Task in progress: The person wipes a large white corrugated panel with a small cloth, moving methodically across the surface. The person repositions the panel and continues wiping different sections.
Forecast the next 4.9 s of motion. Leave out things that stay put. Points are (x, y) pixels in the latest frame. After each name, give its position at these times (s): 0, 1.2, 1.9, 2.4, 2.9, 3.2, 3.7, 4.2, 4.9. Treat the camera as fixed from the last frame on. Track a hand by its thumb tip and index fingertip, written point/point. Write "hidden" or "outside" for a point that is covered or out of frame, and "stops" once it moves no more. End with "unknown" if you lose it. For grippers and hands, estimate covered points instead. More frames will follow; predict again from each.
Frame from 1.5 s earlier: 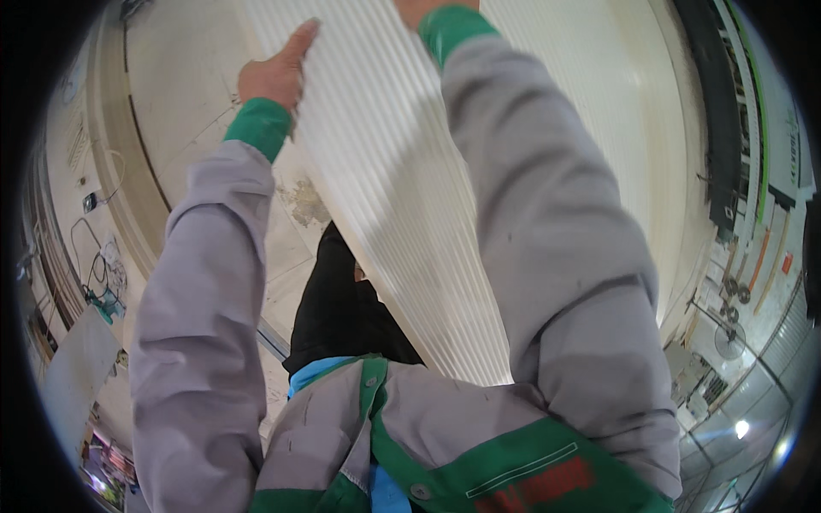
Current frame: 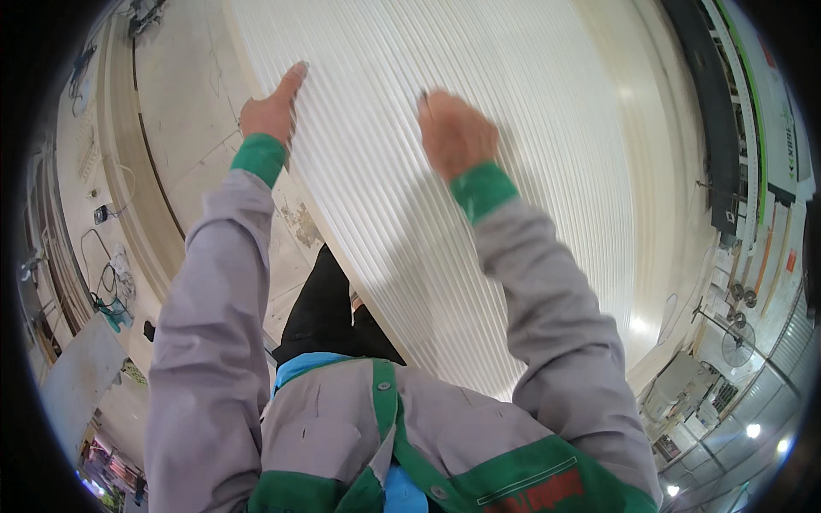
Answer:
small dark sanding cloth: (423, 96) (527, 364) (438, 90) (495, 220) (496, 215) (511, 271) (526, 342) (532, 376) (445, 86)
left hand: (300, 68)/(275, 101) (354, 89)/(294, 65) (364, 109)/(302, 82) (370, 107)/(309, 78) (370, 110)/(309, 83) (373, 111)/(310, 81) (368, 102)/(307, 73) (364, 94)/(304, 67) (369, 111)/(306, 84)
right hand: (422, 104)/(434, 111) (526, 368)/(529, 371) (434, 101)/(443, 103) (488, 227)/(496, 230) (489, 223)/(496, 232) outside (523, 347)/(529, 349) (531, 381)/(535, 385) (442, 98)/(452, 106)

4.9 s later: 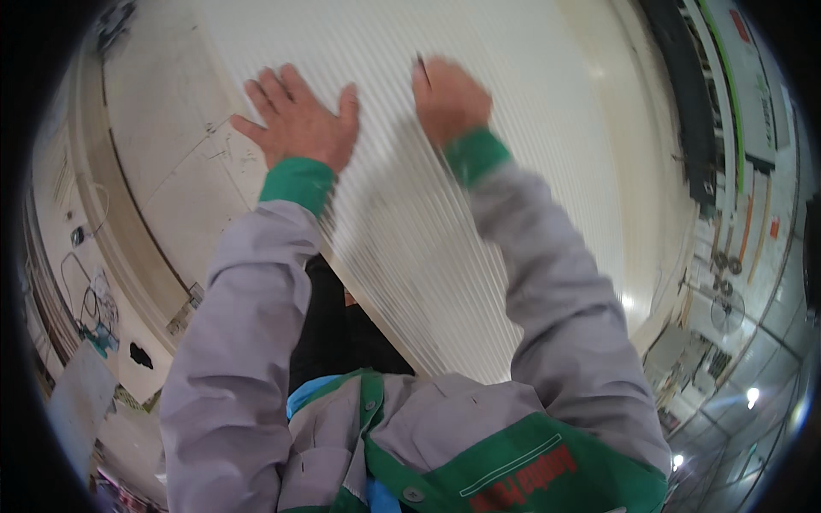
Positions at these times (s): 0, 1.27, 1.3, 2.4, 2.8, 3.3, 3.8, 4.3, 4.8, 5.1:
small dark sanding cloth: (421, 63) hidden hidden (529, 345) (530, 322) (392, 11) (530, 316) (442, 91) (532, 327) (533, 341)
left hand: (344, 92)/(278, 68) (345, 101)/(278, 76) (344, 98)/(278, 74) (333, 75)/(270, 54) (333, 75)/(270, 55) (341, 86)/(277, 64) (344, 85)/(277, 62) (342, 88)/(278, 65) (337, 78)/(273, 56) (330, 71)/(266, 52)
right hand: (419, 74)/(429, 83) outside outside (529, 350)/(533, 353) (527, 324)/(533, 328) (402, 21)/(407, 26) (524, 313)/(526, 311) (446, 106)/(458, 118) (528, 331)/(535, 334) (532, 348)/(537, 350)

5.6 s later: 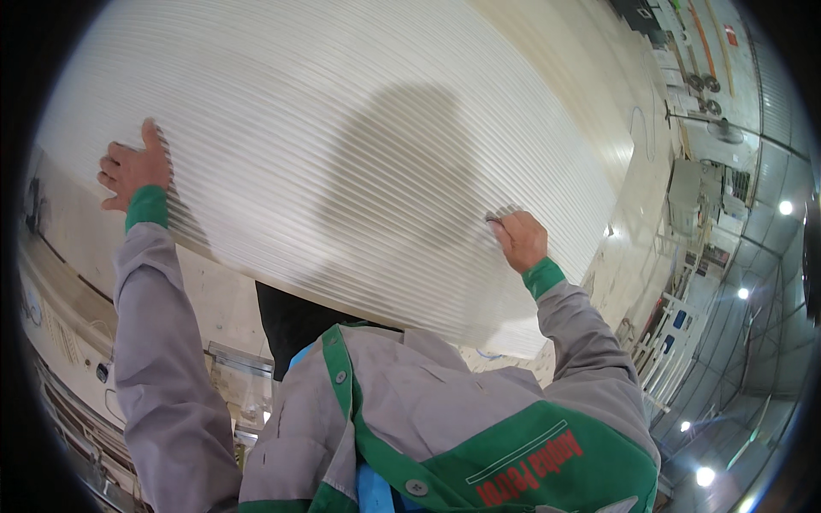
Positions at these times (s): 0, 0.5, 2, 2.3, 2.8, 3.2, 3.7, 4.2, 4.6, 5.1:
small dark sanding cloth: (493, 218) (152, 35) (315, 107) (498, 228) (515, 231) (244, 55) (312, 86) (377, 121) (441, 164) (503, 213)
right hand: (490, 225)/(499, 226) (159, 41)/(172, 36) (316, 114)/(332, 118) (497, 231)/(507, 235) (512, 237)/(521, 240) (253, 69)/(266, 70) (314, 96)/(325, 95) (376, 129)/(385, 128) (169, 34)/(187, 27) (500, 216)/(508, 217)

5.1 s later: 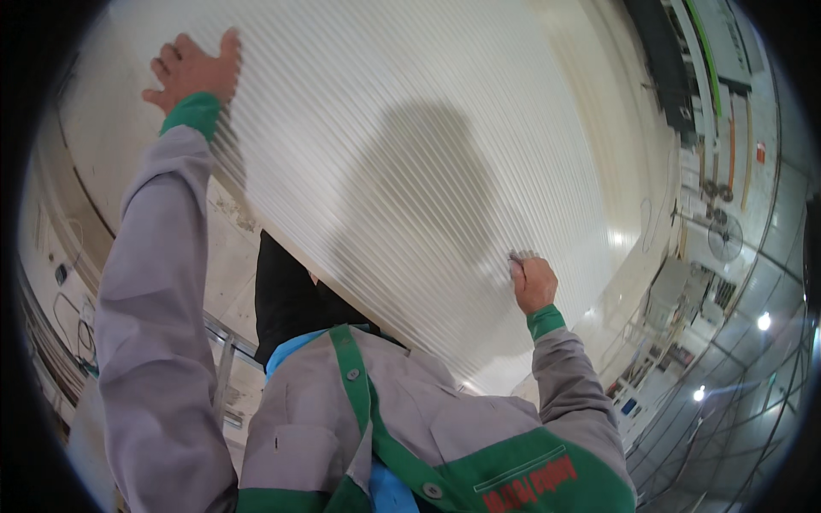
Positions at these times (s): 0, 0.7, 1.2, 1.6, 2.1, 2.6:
small dark sanding cloth: (516, 259) (526, 276) (439, 102) (485, 182) (524, 264) hidden
right hand: (513, 261)/(519, 264) (525, 280)/(532, 285) (434, 106)/(446, 114) outside (520, 258)/(520, 254) outside

